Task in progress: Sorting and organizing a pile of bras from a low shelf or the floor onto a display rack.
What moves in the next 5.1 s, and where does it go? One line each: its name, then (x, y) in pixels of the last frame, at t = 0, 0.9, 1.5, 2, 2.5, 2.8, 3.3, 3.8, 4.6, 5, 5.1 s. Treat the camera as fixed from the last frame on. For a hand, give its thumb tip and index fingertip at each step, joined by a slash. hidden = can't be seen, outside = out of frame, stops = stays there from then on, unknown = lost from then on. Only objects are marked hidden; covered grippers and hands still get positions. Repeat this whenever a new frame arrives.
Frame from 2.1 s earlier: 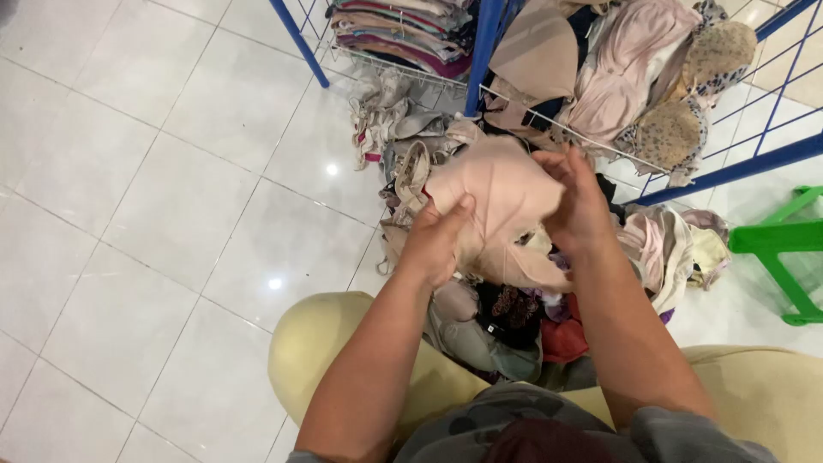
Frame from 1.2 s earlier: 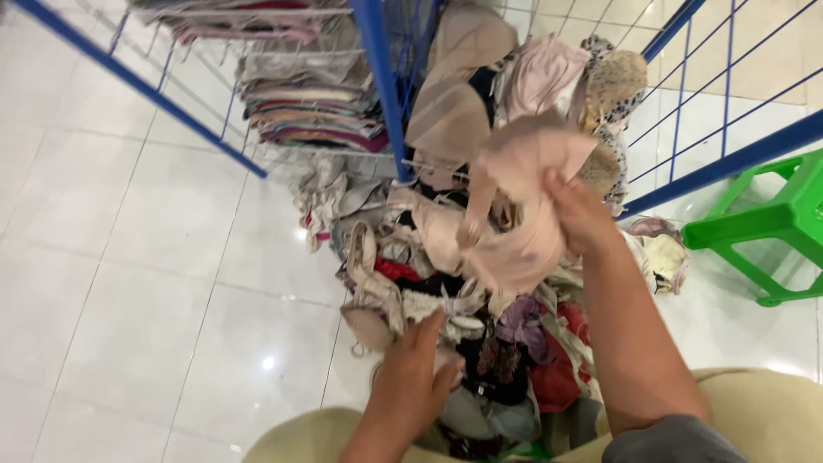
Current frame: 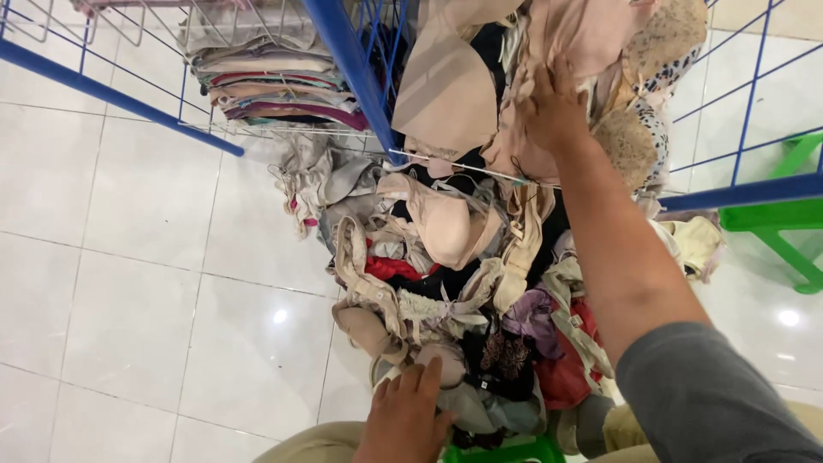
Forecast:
pale beige padded bra: (444, 224) (439, 217) (437, 355) (479, 422) outside outside outside outside outside stops
left hand: (453, 421)/(434, 357) (448, 413)/(431, 364) (411, 341)/(435, 341) (462, 403)/(473, 382) outside/(424, 413) outside outside outside outside outside outside
right hand: (523, 103)/(539, 70) (444, 227)/(468, 199) (450, 317)/(435, 303) (555, 304)/(537, 285) outside/(412, 423) outside/(430, 429) outside (498, 439)/(466, 428) (429, 446)/(415, 428) (447, 383)/(438, 363) (456, 362)/(450, 342)

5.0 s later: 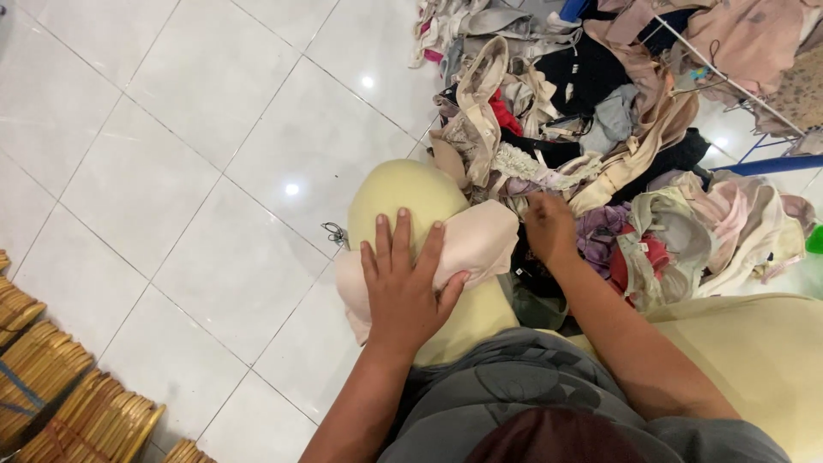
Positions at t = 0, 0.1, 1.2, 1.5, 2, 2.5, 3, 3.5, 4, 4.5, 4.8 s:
lavender bra with cream lace: (543, 174) (549, 171) (606, 224) (552, 197) (502, 235) (401, 274) (429, 257) stops
black lace bra: (547, 148) (547, 148) (547, 148) (547, 148) (547, 148) (547, 148) (547, 148) (542, 157) (599, 177) (677, 250) (611, 243)
left hand: (463, 275)/(438, 225) (464, 271)/(439, 222) (533, 207)/(560, 211) (521, 205)/(526, 185) (397, 243)/(404, 208) (334, 316)/(320, 303) (467, 286)/(414, 230) (469, 281)/(415, 223) (467, 287)/(412, 220) (596, 253)/(588, 209) (550, 204)/(573, 202)
right hand: (524, 212)/(524, 193) (539, 201)/(543, 182) (552, 281)/(552, 254) (616, 242)/(623, 235) (593, 233)/(587, 193) (474, 246)/(498, 193) (478, 224)/(470, 187) (523, 197)/(537, 169) (646, 172)/(631, 172) (738, 191)/(726, 168) (674, 198)/(660, 184)

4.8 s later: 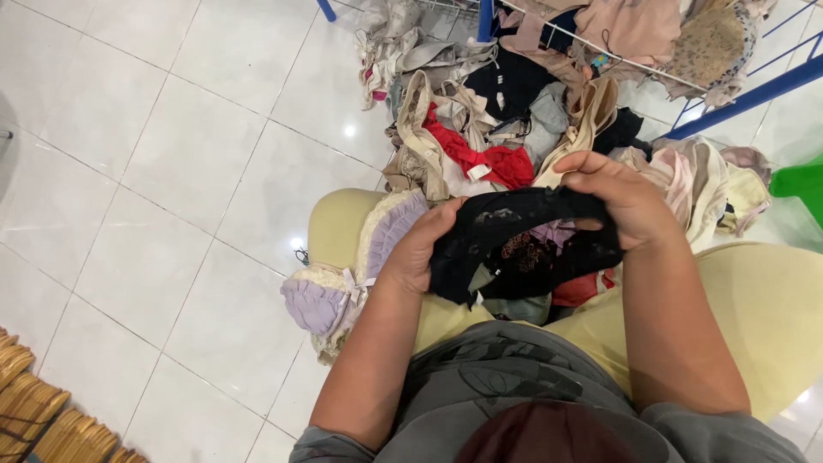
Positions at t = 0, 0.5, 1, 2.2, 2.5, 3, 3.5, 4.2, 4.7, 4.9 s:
black lace bra: (514, 231) (533, 215) (530, 239) (470, 219) (485, 226) (544, 224) (521, 168) (550, 185) (538, 193) (467, 180)
left hand: (458, 208)/(486, 202) (413, 222)/(420, 207) (544, 273)/(526, 214) (483, 274)/(533, 203) (460, 246)/(483, 222) (499, 236)/(506, 199) (389, 198)/(391, 187) (425, 212)/(435, 194) (406, 214)/(406, 195) (322, 206)/(316, 187)
right hand: (576, 180)/(564, 171) (606, 191)/(597, 168) (545, 228)/(557, 213) (517, 259)/(502, 237) (517, 241)/(508, 241) (520, 257)/(527, 242) (663, 165)/(666, 168) (669, 181)/(673, 176) (688, 189)/(691, 176) (622, 179)/(620, 158)

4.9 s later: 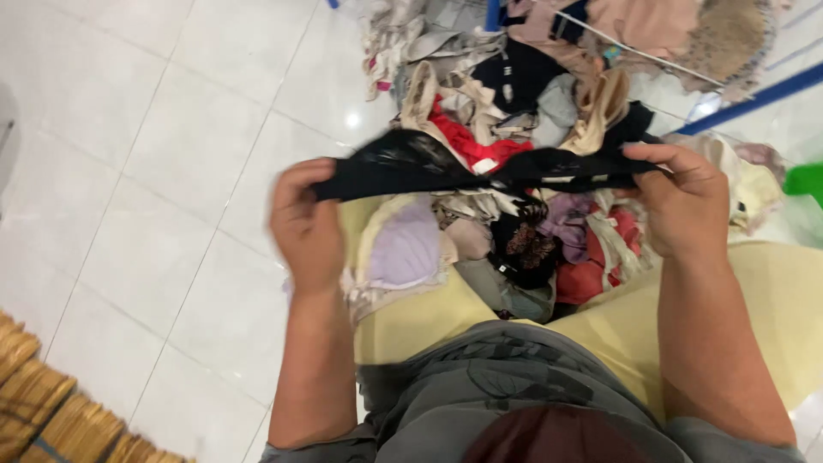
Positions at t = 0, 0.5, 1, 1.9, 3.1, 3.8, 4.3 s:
black lace bra: (482, 171) (340, 294) (359, 274) stops
white padded bra: hidden hidden hidden (543, 213) (562, 206) (416, 210) (365, 273)
left hand: (329, 194)/(323, 174) (295, 367)/(289, 363) (414, 320)/(356, 248) (483, 274)/(402, 196) (506, 243)/(504, 190) (270, 285)/(274, 259) (326, 346)/(317, 328)
right hand: (640, 175)/(640, 152) (492, 264)/(476, 254) (530, 252)/(532, 246) (585, 183)/(580, 183) (622, 220)/(610, 192) (558, 174)/(538, 145) (438, 262)/(400, 267)

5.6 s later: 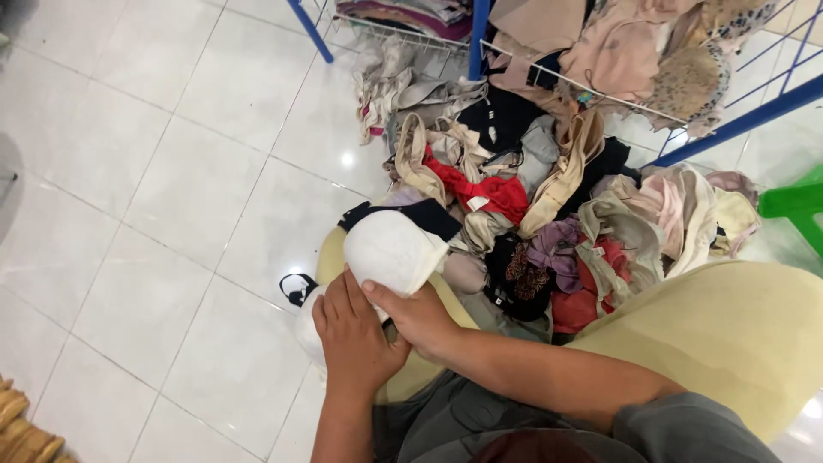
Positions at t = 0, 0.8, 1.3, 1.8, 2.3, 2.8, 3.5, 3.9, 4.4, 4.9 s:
lavender bra with cream lace: (403, 195) (628, 55) outside hidden hidden hidden hidden hidden hidden hidden
black lace bra: (418, 216) (675, 57) outside outside hidden hidden hidden hidden hidden hidden
white padded bra: (383, 260) (610, 150) outside outside (637, 52) stops
light grey sports bra: hidden hidden hidden hidden hidden hidden (576, 186) (550, 159) (598, 150) (655, 138)
red lace bra: (478, 189) (478, 189) (478, 189) (478, 189) (478, 189) (473, 182) (541, 177) (504, 115) (485, 126) (476, 196)
left hand: (402, 325)/(348, 267) (530, 247)/(531, 190) (506, 244)/(499, 196) (504, 246)/(496, 195) (506, 231)/(500, 188) (510, 251)/(502, 208) (532, 199)/(529, 172) (510, 141)/(510, 130) (517, 131)/(514, 118) (587, 206)/(587, 169)
right hand: (371, 284)/(364, 269) (614, 141)/(610, 136) outside outside (601, 27)/(615, 4) (486, 188)/(490, 181) (535, 179)/(541, 170) (631, 159)/(624, 189) (642, 159)/(648, 148) (613, 204)/(612, 152)

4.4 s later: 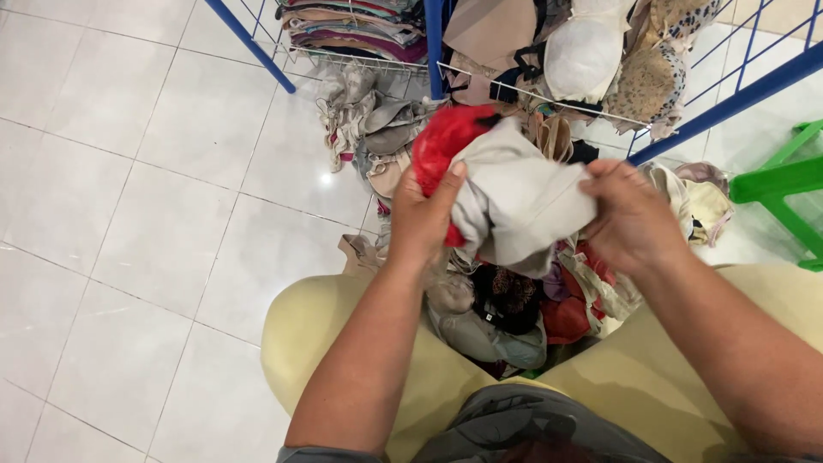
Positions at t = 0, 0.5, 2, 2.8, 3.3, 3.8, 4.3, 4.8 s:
light grey sports bra: (517, 199) (550, 203) (461, 246) (295, 432) (299, 426) stops
red lace bra: (444, 148) (445, 215) (445, 215) (445, 215) (451, 219) (462, 289) (449, 332) (497, 308)
left hand: (458, 167)/(455, 151) (537, 233)/(533, 195) (336, 248)/(337, 231) outside/(318, 426) (412, 387)/(357, 345) (461, 358)/(393, 289) (433, 340)/(447, 294) (418, 335)/(397, 299)
right hand: (587, 179)/(592, 167) (556, 235)/(550, 183) (577, 220)/(551, 190) (470, 368)/(445, 337) (477, 228)/(479, 216) (482, 246)/(470, 239) (482, 339)/(459, 275) (575, 272)/(567, 259)

